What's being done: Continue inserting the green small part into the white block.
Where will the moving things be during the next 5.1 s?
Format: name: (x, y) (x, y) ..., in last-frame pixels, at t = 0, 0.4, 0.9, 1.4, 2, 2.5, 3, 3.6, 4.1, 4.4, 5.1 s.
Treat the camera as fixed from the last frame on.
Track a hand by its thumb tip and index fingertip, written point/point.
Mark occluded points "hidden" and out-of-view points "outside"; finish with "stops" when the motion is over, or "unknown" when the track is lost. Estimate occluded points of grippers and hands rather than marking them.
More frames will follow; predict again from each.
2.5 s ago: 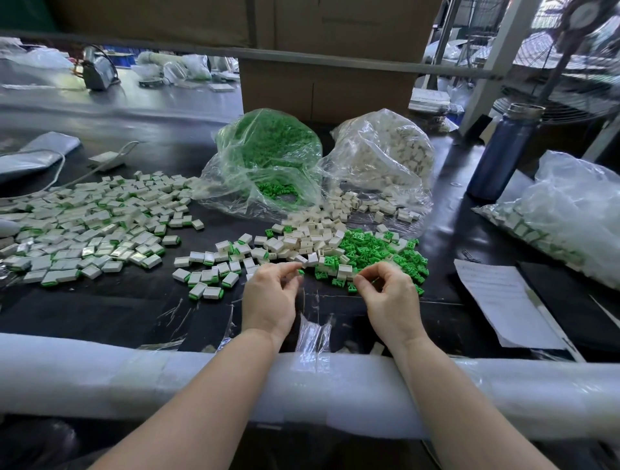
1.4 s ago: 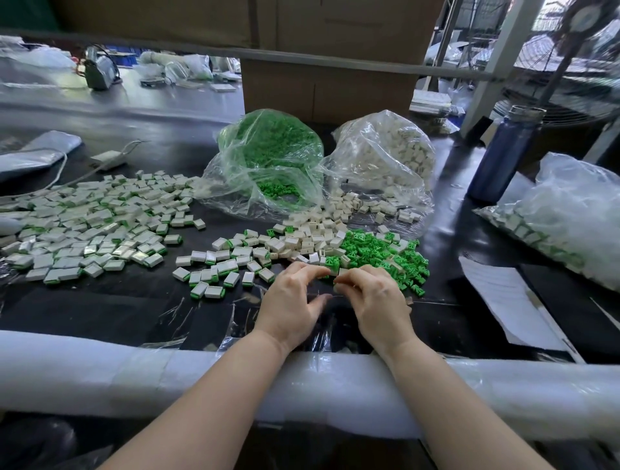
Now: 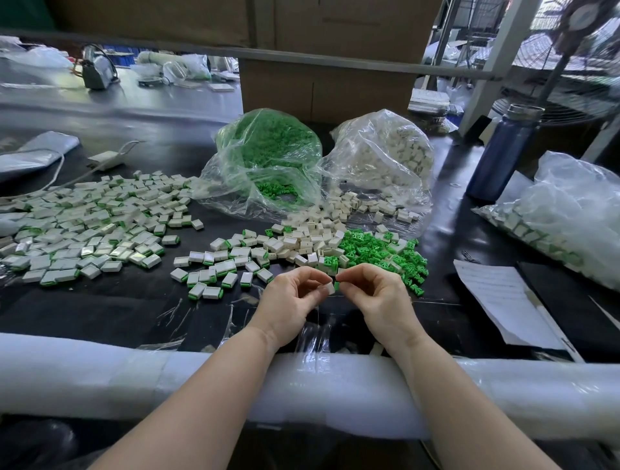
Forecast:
left hand: (333, 287)/(335, 282) (330, 288)/(337, 285) (329, 294)/(338, 294) (337, 302)/(342, 284) (333, 293)/(336, 300) (336, 294)/(332, 284) (333, 287)/(339, 289) (333, 292)/(336, 295) (336, 293)/(344, 288) (333, 294)/(343, 291) (340, 293)/(343, 286)
right hand: (337, 285)/(335, 280) (336, 288)/(331, 285) (333, 299)/(335, 294) (335, 291)/(338, 285) (334, 291)/(336, 299) (337, 288)/(337, 281) (337, 281)/(339, 285) (335, 288)/(337, 299) (330, 285)/(337, 290) (328, 288)/(335, 293) (333, 275)/(321, 288)

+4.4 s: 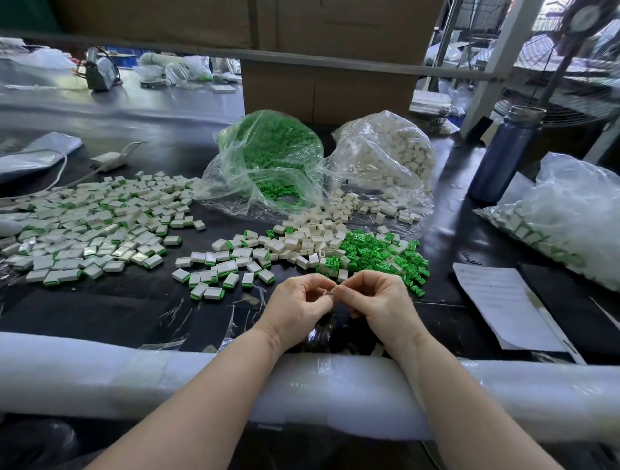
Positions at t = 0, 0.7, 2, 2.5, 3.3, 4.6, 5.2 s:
small white block: hidden hidden hidden hidden hidden (354, 283) (339, 292)
left hand: (334, 294)/(344, 292) (341, 293)/(344, 287) (338, 301)/(346, 297) (337, 305)/(347, 302) (337, 291)/(337, 289) (308, 281)/(308, 265) (344, 296)/(339, 285)
right hand: (329, 289)/(336, 294) (334, 276)/(323, 288) (328, 289)/(321, 298) (330, 291)/(324, 303) (333, 288)/(337, 288) (354, 279)/(357, 274) (337, 288)/(334, 283)

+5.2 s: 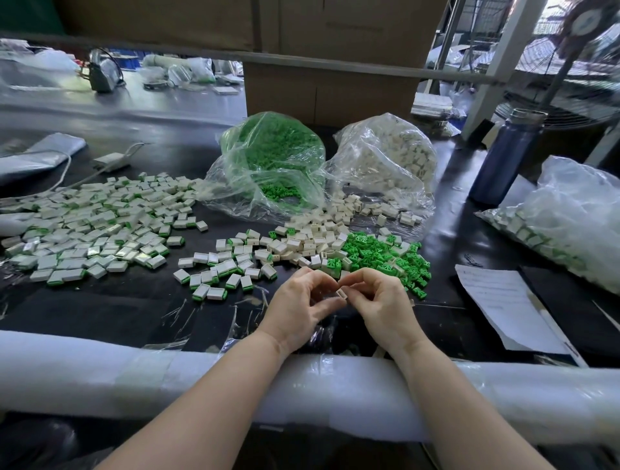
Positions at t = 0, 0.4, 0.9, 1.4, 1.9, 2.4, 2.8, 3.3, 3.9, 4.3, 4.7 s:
small white block: (341, 294) (332, 288) (335, 292) (337, 294) (335, 295) (337, 305) (337, 300) (338, 292) (337, 291) (336, 290) (331, 293)
small green insert: (346, 293) (345, 293) (344, 291) (343, 290) (340, 294) (340, 304) (341, 299) (343, 291) (341, 290) (340, 289) (335, 292)
left hand: (346, 298)/(341, 286) (334, 290)/(330, 289) (338, 292)/(338, 289) (339, 293)/(342, 290) (337, 294)/(340, 290) (339, 306)/(344, 302) (339, 310)/(344, 306) (340, 294)/(339, 291) (336, 298)/(339, 298) (341, 292)/(341, 286) (334, 295)/(341, 294)
right hand: (339, 289)/(336, 284) (348, 284)/(342, 274) (348, 283)/(346, 278) (343, 287)/(347, 284) (339, 292)/(342, 290) (338, 305)/(342, 294) (339, 310)/(342, 299) (341, 289)/(342, 289) (336, 298)/(338, 305) (337, 289)/(341, 294) (333, 294)/(338, 296)

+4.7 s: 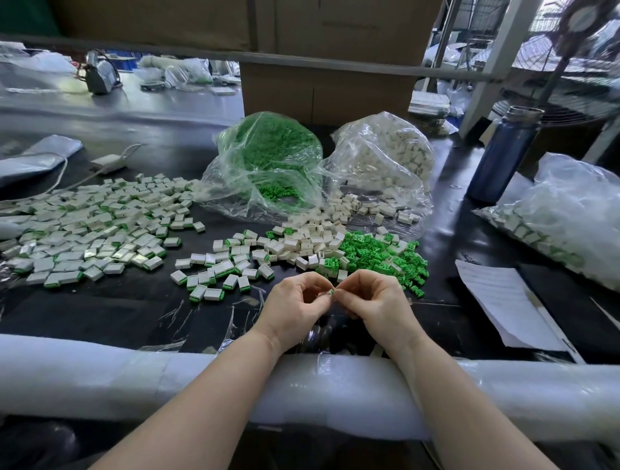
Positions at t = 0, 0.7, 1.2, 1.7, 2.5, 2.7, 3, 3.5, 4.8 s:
right hand: (330, 294)/(335, 295) (330, 282)/(322, 294) (329, 282)/(321, 296) (327, 286)/(323, 295) (328, 282)/(320, 300) (326, 290)/(320, 300) (327, 290)/(320, 300) (326, 290)/(318, 299) (333, 286)/(333, 286)

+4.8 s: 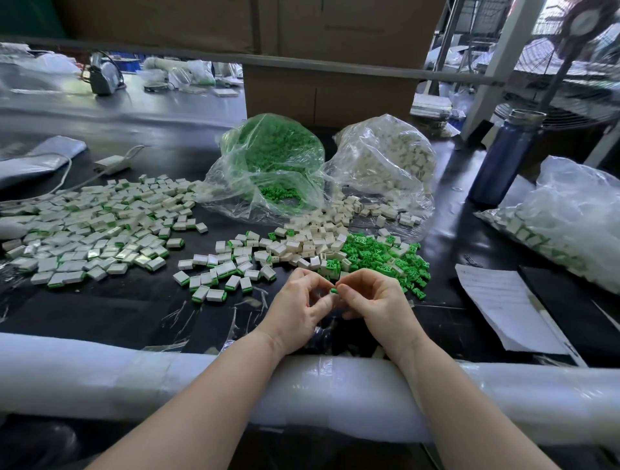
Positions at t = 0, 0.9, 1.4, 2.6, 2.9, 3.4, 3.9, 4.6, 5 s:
small white block: (330, 293) (297, 271) hidden hidden hidden hidden hidden hidden hidden
small green insert: (333, 291) (299, 272) hidden hidden hidden hidden hidden hidden hidden
small white block: (344, 275) (344, 275) (344, 275) (336, 295) (332, 299) (328, 295) (330, 293) (332, 299) (331, 298)
small green insert: hidden hidden hidden hidden hidden hidden (348, 284) (337, 290) (337, 291)
left hand: (337, 293)/(336, 291) (295, 274)/(298, 255) (301, 285)/(289, 272) (318, 289)/(313, 277) (333, 299)/(330, 281) (327, 288)/(330, 285) (330, 290)/(333, 290) (332, 296)/(335, 295) (330, 294)/(338, 292)
right hand: (335, 288)/(335, 288) (367, 273)/(367, 277) (399, 297)/(395, 269) (334, 290)/(333, 284) (334, 291)/(334, 288) (344, 289)/(342, 279) (343, 287)/(346, 282) (337, 293)/(341, 293) (337, 295)/(339, 292)

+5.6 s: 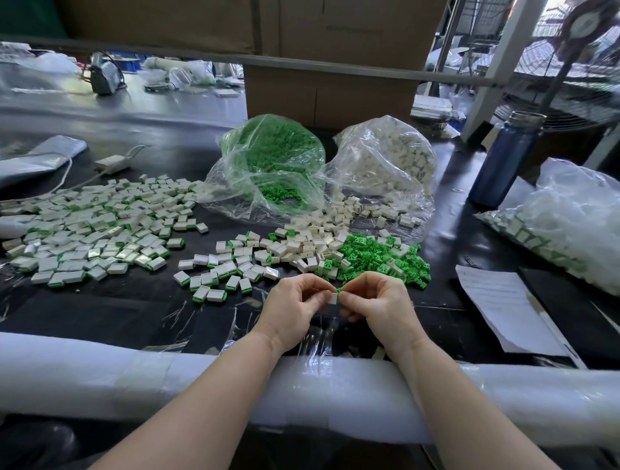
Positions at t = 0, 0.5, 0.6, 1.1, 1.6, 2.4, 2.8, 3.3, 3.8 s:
small green insert: (338, 292) (338, 294) (342, 296) (337, 294) (337, 292) (338, 290) (339, 294) (339, 306) (339, 309)
left hand: (329, 292)/(337, 292) (335, 288)/(338, 289) (339, 292)/(340, 290) (333, 289)/(337, 292) (335, 292)/(341, 292) (333, 287)/(340, 292) (334, 291)/(339, 291) (334, 301)/(338, 300) (336, 303)/(340, 306)

